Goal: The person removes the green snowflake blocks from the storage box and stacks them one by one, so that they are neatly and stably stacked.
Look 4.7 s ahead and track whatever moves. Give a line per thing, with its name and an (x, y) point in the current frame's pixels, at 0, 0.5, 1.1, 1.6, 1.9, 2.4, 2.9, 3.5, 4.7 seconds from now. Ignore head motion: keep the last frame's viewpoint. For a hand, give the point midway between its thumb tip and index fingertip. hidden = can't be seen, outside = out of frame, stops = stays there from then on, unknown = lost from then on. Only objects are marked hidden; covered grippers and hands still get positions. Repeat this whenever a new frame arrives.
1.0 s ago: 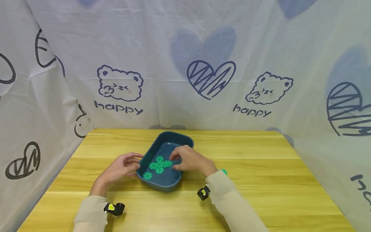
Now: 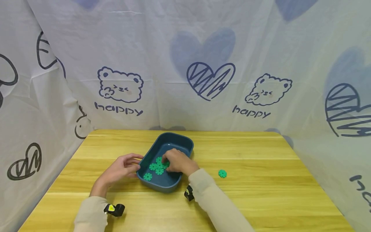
green snowflake block: (165, 166) (165, 168) (165, 170) (164, 172) (164, 172) (164, 172) (164, 169) (184, 163) (214, 168)
right hand: (164, 164) (165, 164) (166, 166) (163, 169) (164, 170) (164, 169) (164, 166) (183, 161) (212, 165)

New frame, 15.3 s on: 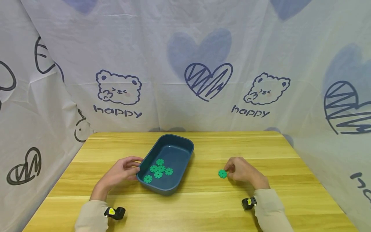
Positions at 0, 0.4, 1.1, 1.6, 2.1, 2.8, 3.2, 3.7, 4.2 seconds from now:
right hand: (223, 170) (223, 171) (218, 171) (218, 172) (218, 170) (197, 160) (178, 160) (170, 166) (167, 169)

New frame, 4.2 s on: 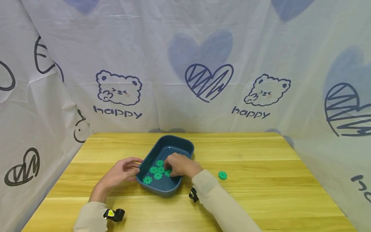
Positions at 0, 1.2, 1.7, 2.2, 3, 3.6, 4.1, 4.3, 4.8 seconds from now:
green snowflake block: (168, 173) (166, 174) (167, 171) (183, 167) (212, 168) (221, 171) (222, 173) stops
right hand: (167, 170) (166, 171) (167, 168) (182, 165) (209, 165) (217, 168) (219, 170) stops

